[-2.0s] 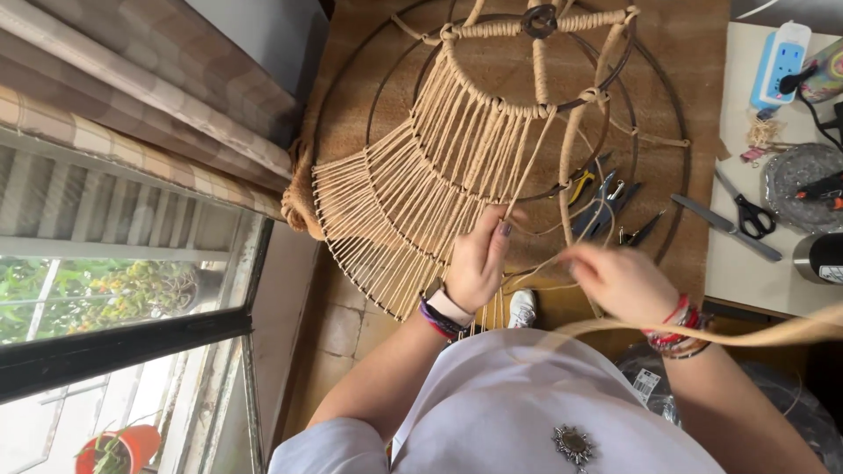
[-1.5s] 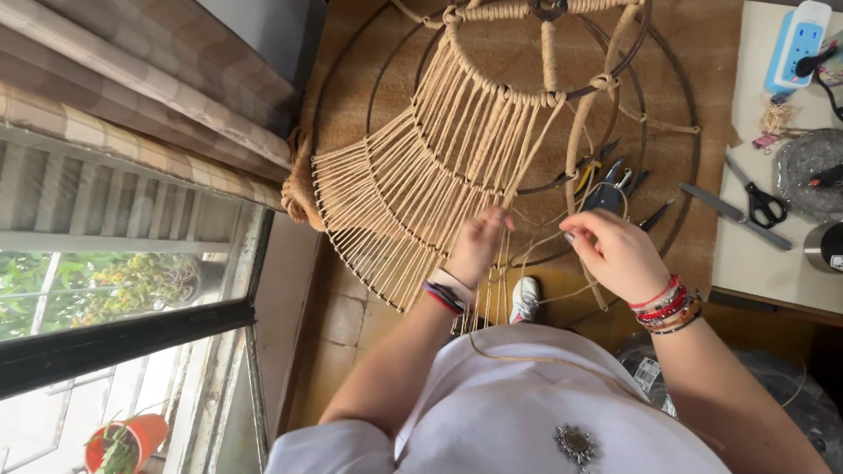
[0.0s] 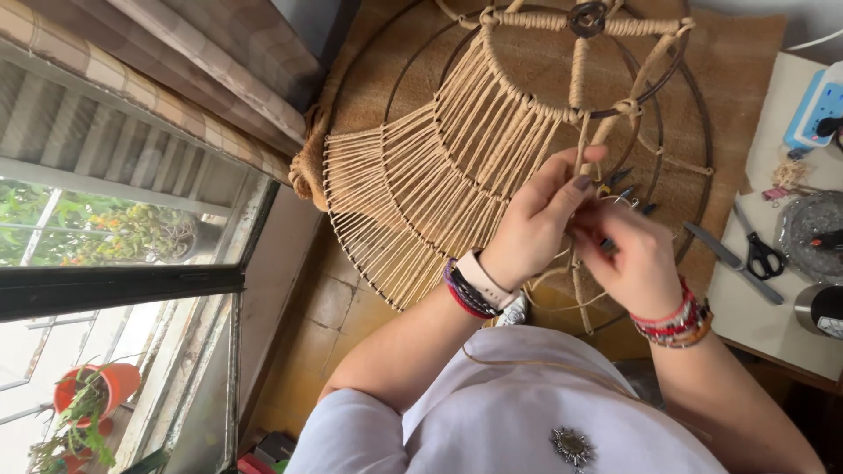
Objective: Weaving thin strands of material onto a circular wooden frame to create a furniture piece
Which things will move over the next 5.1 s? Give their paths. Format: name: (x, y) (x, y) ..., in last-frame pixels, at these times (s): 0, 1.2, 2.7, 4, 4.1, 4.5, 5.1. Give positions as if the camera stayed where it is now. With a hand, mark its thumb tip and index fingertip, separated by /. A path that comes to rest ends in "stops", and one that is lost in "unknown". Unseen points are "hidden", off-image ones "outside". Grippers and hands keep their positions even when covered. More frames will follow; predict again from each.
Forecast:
long tan weaving cord: (581, 165) (574, 224) (539, 240) (523, 212) (519, 213) (529, 216) (527, 215)
left hand: (583, 181)/(601, 153) (571, 162)/(577, 184) (523, 210)/(535, 229) (523, 215)/(532, 232) (521, 214)/(532, 229) (529, 216)/(541, 236) (539, 219)/(556, 241)
right hand: (570, 230)/(573, 227) (583, 128)/(602, 119) (580, 114)/(590, 123) (532, 214)/(532, 200) (530, 211)/(531, 200) (532, 211)/(537, 207) (530, 213)/(537, 209)

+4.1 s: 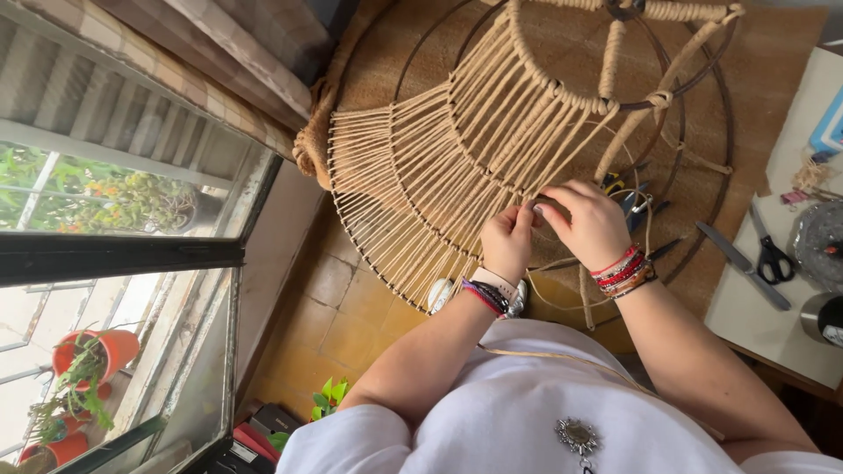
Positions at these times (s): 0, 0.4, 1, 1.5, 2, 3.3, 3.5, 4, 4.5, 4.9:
long tan weaving cord: (529, 204) (539, 207) (537, 206) (549, 197) (548, 215) (546, 237) (551, 234) (543, 260) (570, 264) (564, 271)
left hand: (531, 205)/(541, 222) (538, 207)/(549, 228) (549, 211)/(563, 234) (576, 179)/(587, 206) (551, 237)/(551, 212) (543, 241)/(557, 270) (564, 256)/(545, 282) (550, 276)/(558, 273) (544, 264)/(525, 266) (541, 260)/(515, 265)
right hand: (542, 203)/(543, 191) (543, 203)/(548, 198) (540, 204)/(547, 200) (555, 195)/(548, 191) (587, 239)/(574, 228) (554, 296)/(554, 308) (549, 274)/(553, 237) (568, 299)/(562, 305) (606, 283)/(582, 274) (622, 260)/(612, 228)

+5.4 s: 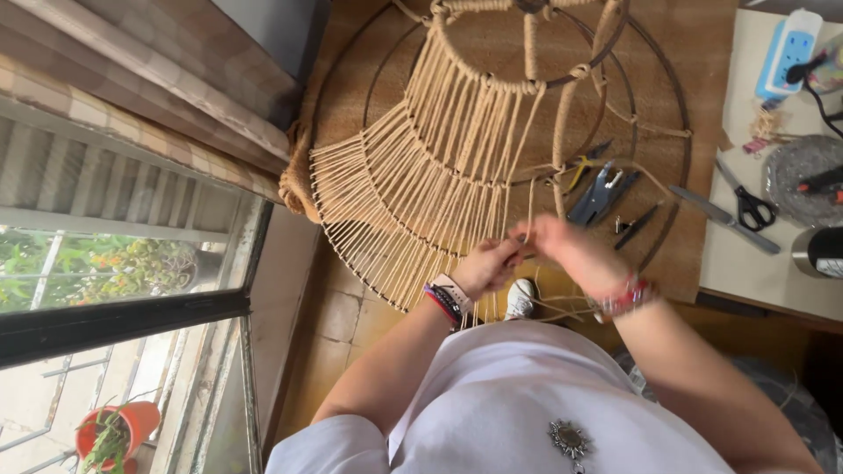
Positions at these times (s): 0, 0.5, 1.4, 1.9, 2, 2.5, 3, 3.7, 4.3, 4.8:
long tan weaving cord: (531, 221) (521, 251) (524, 223) (512, 237) (503, 241) (516, 264) (507, 263) (516, 264) (524, 257) (526, 252)
left hand: (520, 241)/(514, 268) (509, 236)/(525, 255) (508, 235)/(518, 257) (515, 247)/(534, 249) (503, 250)/(525, 252) (509, 265)/(526, 265) (502, 271)/(507, 274) (509, 262)/(525, 265) (533, 260)/(543, 268) (510, 270)/(525, 269)
right hand: (537, 239)/(523, 235) (539, 296)/(527, 299) (568, 270)/(557, 271) (538, 80)/(547, 88) (536, 77)/(547, 88) (536, 81)/(550, 91) (561, 110)/(591, 61) (531, 245)/(526, 245) (521, 250)/(518, 245) (528, 278)/(524, 270)

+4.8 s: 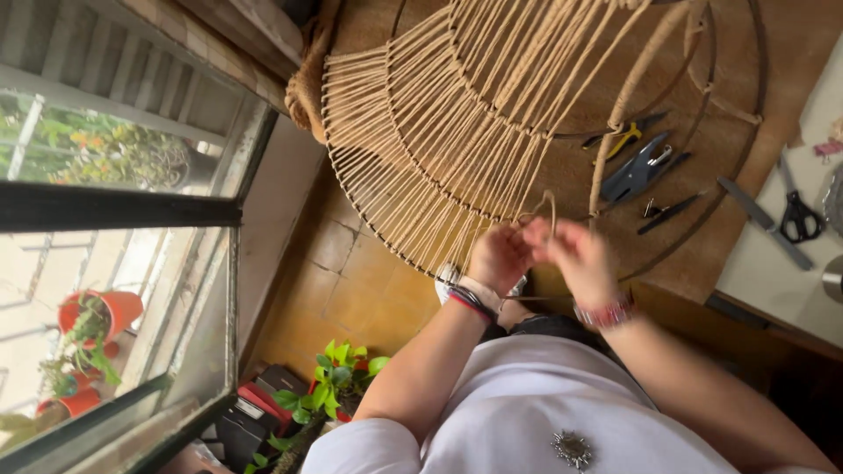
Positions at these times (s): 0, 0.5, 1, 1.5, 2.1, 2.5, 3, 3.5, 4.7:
long tan weaving cord: (540, 211) (551, 241) (521, 258) (516, 269) (547, 265) (542, 259) (498, 293) (504, 258) (500, 304)
left hand: (516, 228)/(533, 229) (505, 250)/(520, 248) (518, 280)/(515, 283) (519, 291)/(505, 284) (506, 292)/(500, 277) (512, 303)/(498, 282) (484, 273)/(492, 285) (507, 296)/(497, 295) (499, 318)/(504, 331)
right hand: (536, 239)/(533, 230) (582, 281)/(565, 273) (528, 296)/(523, 271) (536, 286)/(521, 277) (546, 287)/(522, 280) (552, 307)/(534, 275) (532, 296)/(524, 286) (500, 266)/(499, 277) (500, 221)/(508, 220)

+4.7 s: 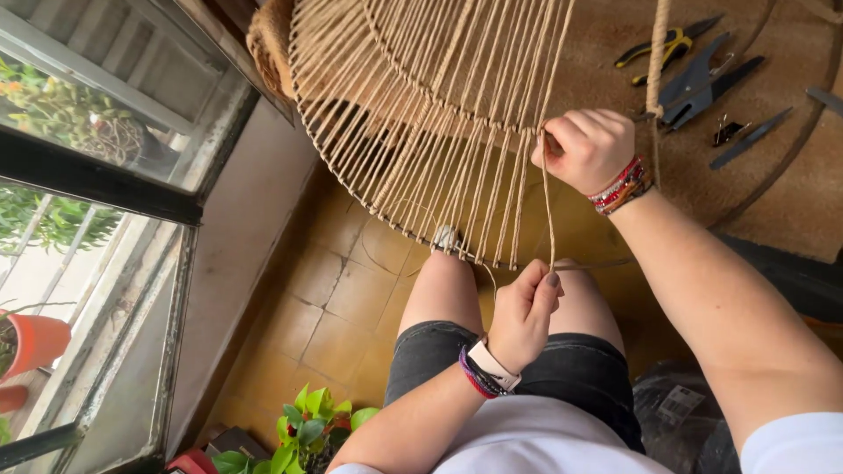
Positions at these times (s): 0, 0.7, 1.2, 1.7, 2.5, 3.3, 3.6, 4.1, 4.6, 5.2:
long tan weaving cord: (551, 250) (534, 268) (524, 258) (520, 256) (538, 343) (535, 296) (586, 284) (564, 262) (528, 295) (539, 226)
left hand: (551, 273)/(561, 294) (534, 279)/(546, 291) (522, 268)/(538, 269) (512, 261)/(522, 268) (527, 293)/(550, 283) (549, 310)/(539, 309) (536, 309)/(519, 309) (535, 312)/(513, 303) (537, 314)/(523, 303) (551, 260)/(554, 245)
right hand: (538, 133)/(550, 132) (540, 131)/(556, 127) (548, 118)/(557, 118) (549, 238)/(552, 245) (579, 363)/(564, 371) (564, 340)/(558, 342) (583, 332)/(562, 303) (578, 335)/(557, 308) (570, 332)/(548, 311) (541, 229)/(541, 240)

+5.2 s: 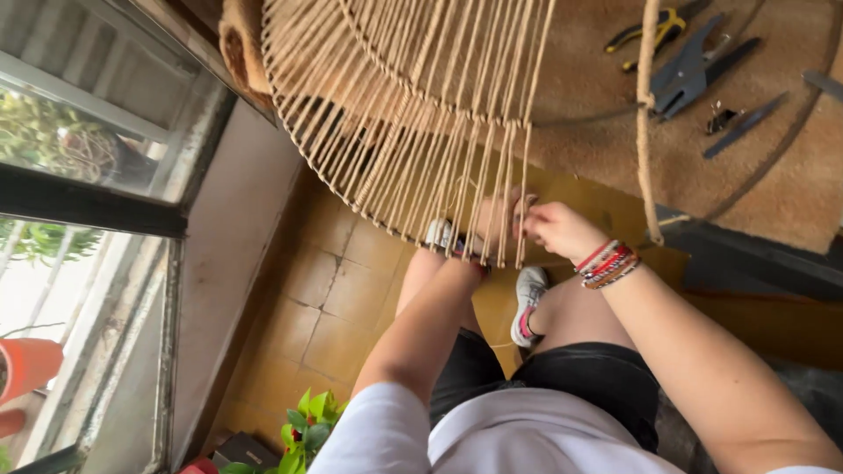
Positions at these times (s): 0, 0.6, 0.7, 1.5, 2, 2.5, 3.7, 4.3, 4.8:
long tan weaving cord: (522, 217) (534, 176) (532, 174) (585, 245) (563, 225) (510, 237) (600, 188) (528, 211) (531, 140)
left hand: (536, 251)/(538, 235) (550, 112)/(534, 113) (545, 109)/(537, 117) (546, 284)/(537, 308) (547, 272)/(544, 277) (538, 281)/(525, 282) (528, 285)/(505, 272) (516, 270)/(515, 215) (595, 165)/(567, 161)
right hand: (524, 221)/(524, 231) (563, 75)/(548, 78) (568, 73)/(552, 74) (605, 128)/(580, 141) (566, 312)/(556, 285) (572, 338)/(549, 312) (615, 263)/(579, 231) (599, 204)/(576, 198) (540, 114)/(540, 136)

